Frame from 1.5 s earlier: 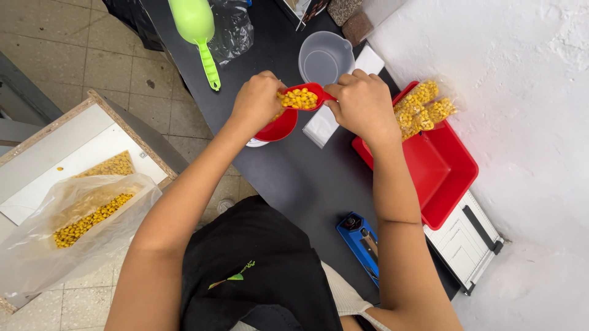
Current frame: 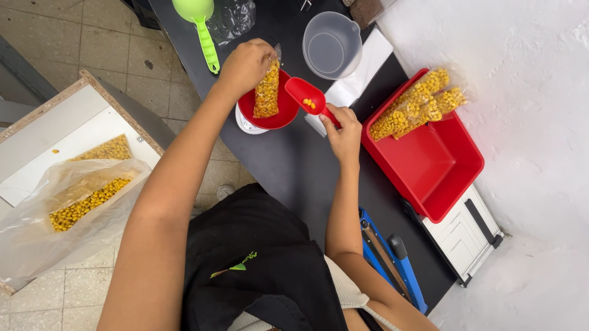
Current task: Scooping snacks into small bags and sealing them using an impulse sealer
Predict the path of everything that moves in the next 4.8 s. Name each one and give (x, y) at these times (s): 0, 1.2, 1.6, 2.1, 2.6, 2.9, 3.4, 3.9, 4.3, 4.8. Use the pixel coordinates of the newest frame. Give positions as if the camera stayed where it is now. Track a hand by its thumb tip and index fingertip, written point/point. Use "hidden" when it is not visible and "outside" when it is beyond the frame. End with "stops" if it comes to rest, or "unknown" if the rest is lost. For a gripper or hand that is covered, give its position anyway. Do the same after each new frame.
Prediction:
small red scoop: (308, 98) (192, 150) (101, 214) (86, 229) (88, 223) (89, 219) stops
left hand: (264, 56)/(273, 60) (46, 260)/(48, 246) (21, 292)/(10, 284) (42, 286)/(32, 271) (38, 284)/(30, 269) (35, 283)/(30, 269) (31, 284)/(26, 269) (35, 282)/(30, 268) (35, 284)/(30, 269) (31, 283)/(27, 268)
right hand: (321, 115)/(324, 104) (215, 157)/(212, 144) (128, 210)/(113, 202) (113, 223)/(96, 217) (118, 219)/(100, 213) (119, 216)/(103, 209) (116, 218)/(102, 210) (117, 211)/(100, 204) (119, 213)/(102, 206) (118, 215)/(101, 211)

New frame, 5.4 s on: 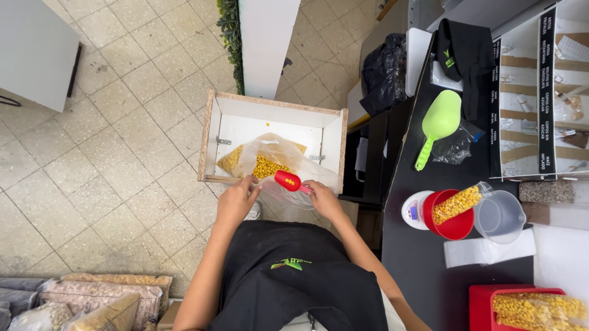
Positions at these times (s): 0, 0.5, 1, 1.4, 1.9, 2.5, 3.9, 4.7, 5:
small red scoop: (290, 182) (289, 181) (289, 181) (289, 181) (290, 181) (289, 180) (278, 169) (273, 164) (277, 168)
left hand: (260, 189)/(257, 184) (259, 188)/(257, 184) (258, 188)/(256, 186) (258, 189)/(256, 187) (255, 190)/(250, 193) (254, 192)/(250, 192) (240, 175)/(248, 151) (240, 178)/(251, 150) (244, 184)/(254, 154)
right hand: (308, 192)/(300, 184) (308, 192)/(300, 184) (307, 191)/(299, 184) (308, 191)/(300, 183) (308, 191)/(300, 183) (309, 192)/(301, 183) (289, 175)/(282, 166) (289, 170)/(281, 163) (297, 178)/(290, 168)

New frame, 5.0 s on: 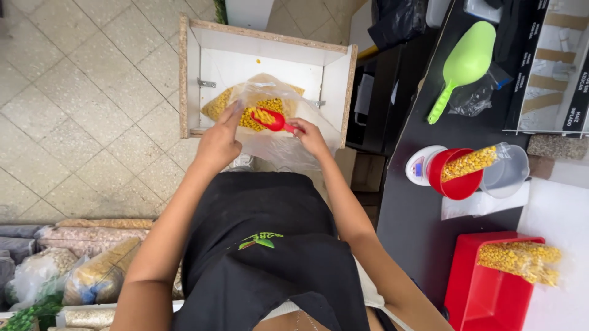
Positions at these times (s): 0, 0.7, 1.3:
small red scoop: (271, 120) (278, 130) (289, 137)
large clear bag of yellow snacks: (265, 118) (263, 130) (265, 134)
left hand: (234, 148)/(244, 111) (236, 155)/(243, 124) (237, 161)/(235, 131)
right hand: (294, 131)/(285, 120) (305, 145)/(295, 135) (303, 156)/(303, 143)

